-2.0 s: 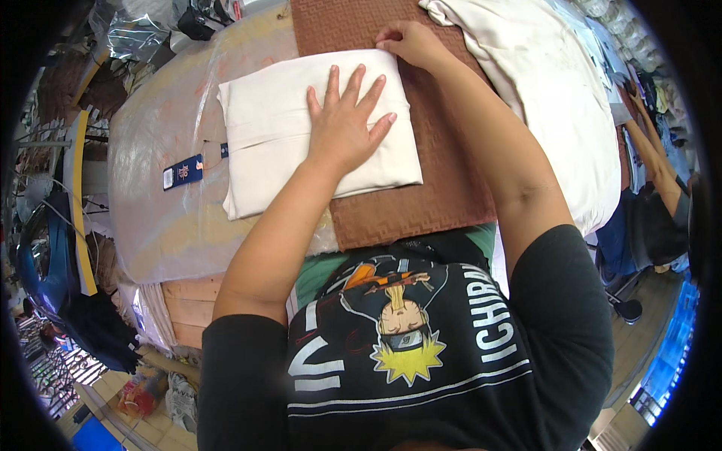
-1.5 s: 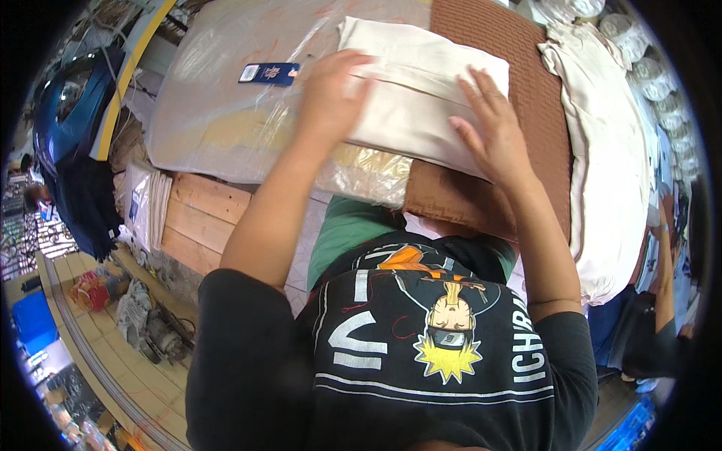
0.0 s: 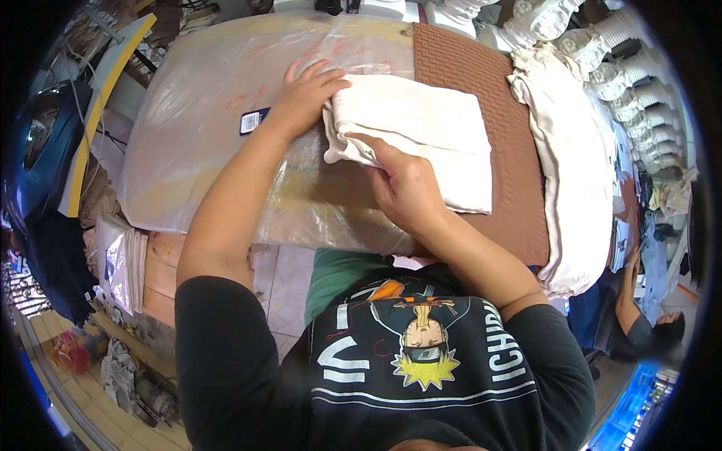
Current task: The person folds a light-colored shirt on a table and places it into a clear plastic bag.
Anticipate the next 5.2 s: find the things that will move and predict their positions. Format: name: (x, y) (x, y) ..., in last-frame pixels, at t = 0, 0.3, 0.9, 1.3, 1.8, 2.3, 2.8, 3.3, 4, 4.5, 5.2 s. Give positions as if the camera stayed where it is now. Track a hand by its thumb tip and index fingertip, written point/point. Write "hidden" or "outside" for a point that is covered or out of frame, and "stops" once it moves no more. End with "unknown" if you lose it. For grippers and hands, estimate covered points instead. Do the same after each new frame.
cream button-front shirt with blue hang tag: (412, 138) (457, 111) (497, 233) (454, 207) (449, 208) (458, 207) (430, 199) (437, 198) (448, 208) (444, 204) (444, 203)
left hand: (323, 98)/(348, 83) (334, 51)/(350, 51) (404, 117)/(407, 85) (430, 121)/(408, 108) (408, 120)/(399, 98) (468, 164)/(447, 163) (388, 116)/(395, 96) (383, 103)/(384, 99) (417, 127)/(396, 137) (417, 112)/(403, 115) (424, 109)/(412, 106)
right hand: (370, 166)/(358, 136) (518, 114)/(498, 94) (576, 175)/(558, 160) (511, 150)/(496, 146) (506, 146)/(494, 144) (501, 142)/(491, 142) (490, 137)/(482, 134) (498, 132)/(493, 134) (515, 155)/(508, 157) (504, 161)/(497, 155) (508, 158)/(500, 148)

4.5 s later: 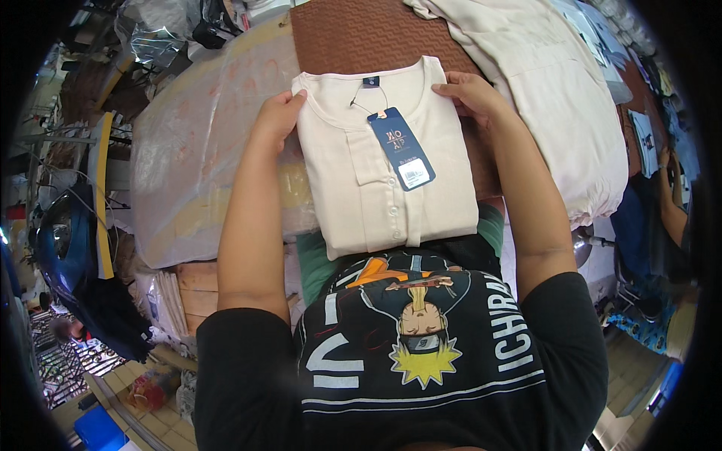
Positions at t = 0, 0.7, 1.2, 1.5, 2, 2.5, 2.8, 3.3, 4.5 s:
cream button-front shirt with blue hang tag: (387, 160) (384, 159) (397, 147) (394, 146) (394, 146) (391, 150) (391, 150) (391, 148) (392, 143)
left hand: (310, 90)/(308, 96) (313, 84)/(310, 85) (323, 74)/(318, 79) (313, 67)/(311, 71) (318, 64)/(313, 69) (325, 63)/(321, 66) (327, 67)/(323, 68) (330, 67)/(325, 69) (306, 183)/(306, 199)
right hand: (432, 87)/(429, 85) (434, 83)/(428, 77) (435, 72)/(431, 69) (435, 71)/(433, 68) (438, 71)/(440, 70) (429, 57)/(433, 60) (433, 61)/(440, 61) (428, 61)/(436, 64) (494, 155)/(489, 164)

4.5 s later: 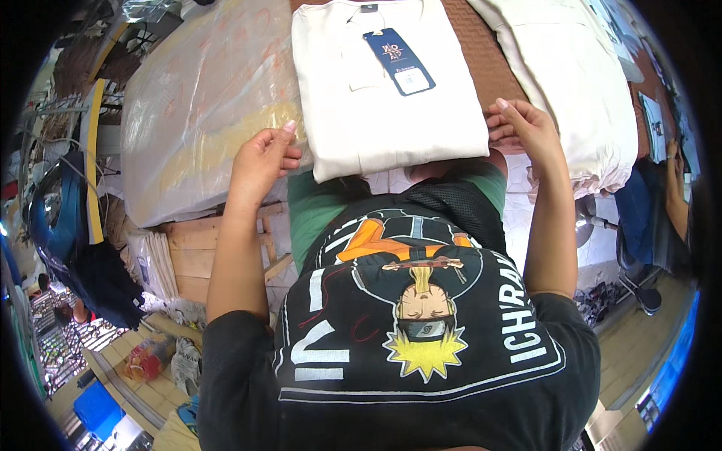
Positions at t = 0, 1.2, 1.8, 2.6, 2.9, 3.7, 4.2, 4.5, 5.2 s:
clear plastic bag: hidden hidden hidden outside hidden (497, 25) outside outside (252, 79)
left hand: (290, 122)/(293, 141) (214, 82)/(210, 81) unknown
right hand: (497, 100)/(491, 111) (424, 37)/(422, 30) outside unknown

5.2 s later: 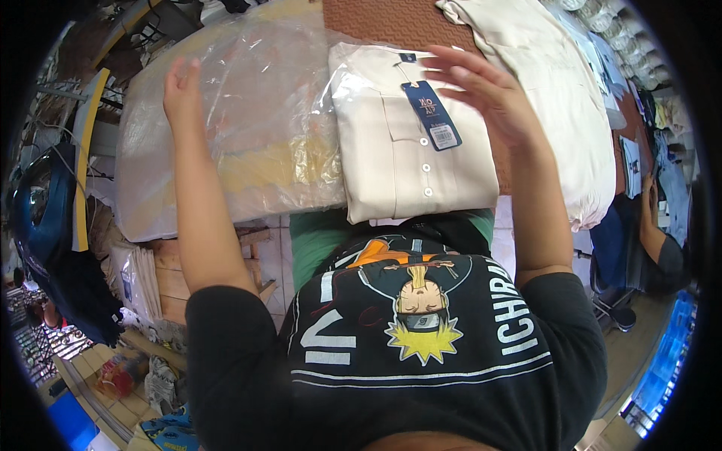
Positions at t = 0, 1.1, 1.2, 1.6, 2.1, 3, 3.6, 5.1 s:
cream button-front shirt with blue hang tag: (415, 135) (413, 135) (407, 136) (372, 134) (358, 136) (359, 115) (353, 89) (346, 81)
clear plastic bag: (276, 101) (264, 102) (246, 101) (224, 103) (220, 107) (219, 100) (200, 103) (207, 98)
left hand: (199, 59)/(188, 62) (309, 125)/(308, 114) (276, 114)/(276, 106) (231, 120)/(226, 118) (246, 107)/(239, 107) (242, 111)/(243, 105) (260, 117)/(251, 99) (268, 120)/(261, 112)
right hand: (459, 73)/(435, 56) (471, 178)/(462, 183) (463, 185)/(453, 188) (388, 197)/(375, 194) (392, 233)/(353, 198) (340, 180)/(311, 151) (281, 125)/(270, 98) (276, 121)/(274, 104)

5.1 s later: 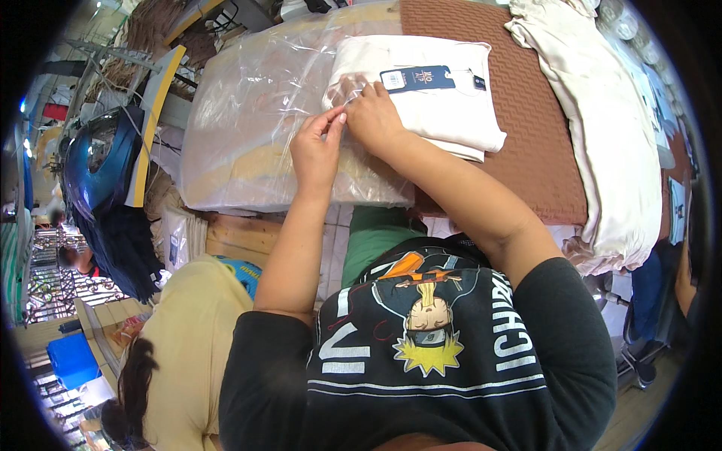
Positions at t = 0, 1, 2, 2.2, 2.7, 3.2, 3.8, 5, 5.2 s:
cream button-front shirt with blue hang tag: (417, 92) (407, 108) (415, 94) (411, 89) (410, 84) (410, 83) (417, 80) (409, 93) (406, 91)
clear plastic bag: (288, 90) (304, 78) (304, 68) (298, 67) (298, 67) (294, 69) (297, 65) (305, 56) (304, 55)
left hand: (344, 119)/(338, 111) (382, 45)/(376, 42) (327, 86)/(325, 93) (323, 91)/(323, 97) (317, 99)/(308, 94) (313, 91)/(311, 91) (323, 96)/(320, 94) (332, 87)/(321, 85) (323, 88)/(309, 83)
right hand: (350, 121)/(349, 106) (421, 68)/(418, 59) (365, 132)/(361, 117) (364, 121)/(360, 114) (362, 103)/(350, 92) (343, 110)/(334, 98) (345, 86)/(343, 80) (463, 73)/(468, 61) (461, 70)/(464, 54)

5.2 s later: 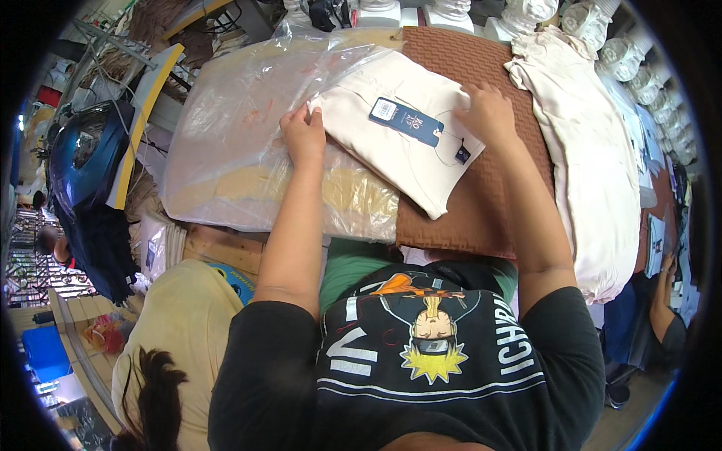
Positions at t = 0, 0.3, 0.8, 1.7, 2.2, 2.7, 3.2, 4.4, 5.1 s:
cream button-front shirt with blue hang tag: (399, 124) (410, 121) (410, 119) (410, 117) (414, 115) (412, 131) (402, 125) (387, 138) (403, 134)
clear plastic bag: (302, 73) (304, 69) (304, 75) (303, 73) (304, 77) (296, 73) (298, 67) (318, 70) (318, 73)
left hand: (317, 110)/(303, 103) (317, 112)/(310, 99) (314, 118)/(307, 112) (309, 111)/(305, 107) (317, 117)/(313, 114) (311, 112)/(303, 112) (364, 73)/(342, 64) (392, 82)/(392, 71) (316, 113)/(311, 107)
right hand: (457, 108)/(462, 92) (335, 136)/(327, 121) (332, 130)/(329, 118) (326, 122)/(323, 104) (328, 110)/(331, 104) (349, 93)/(354, 83) (416, 81)/(425, 78) (394, 88)/(391, 77) (393, 87)/(401, 70)

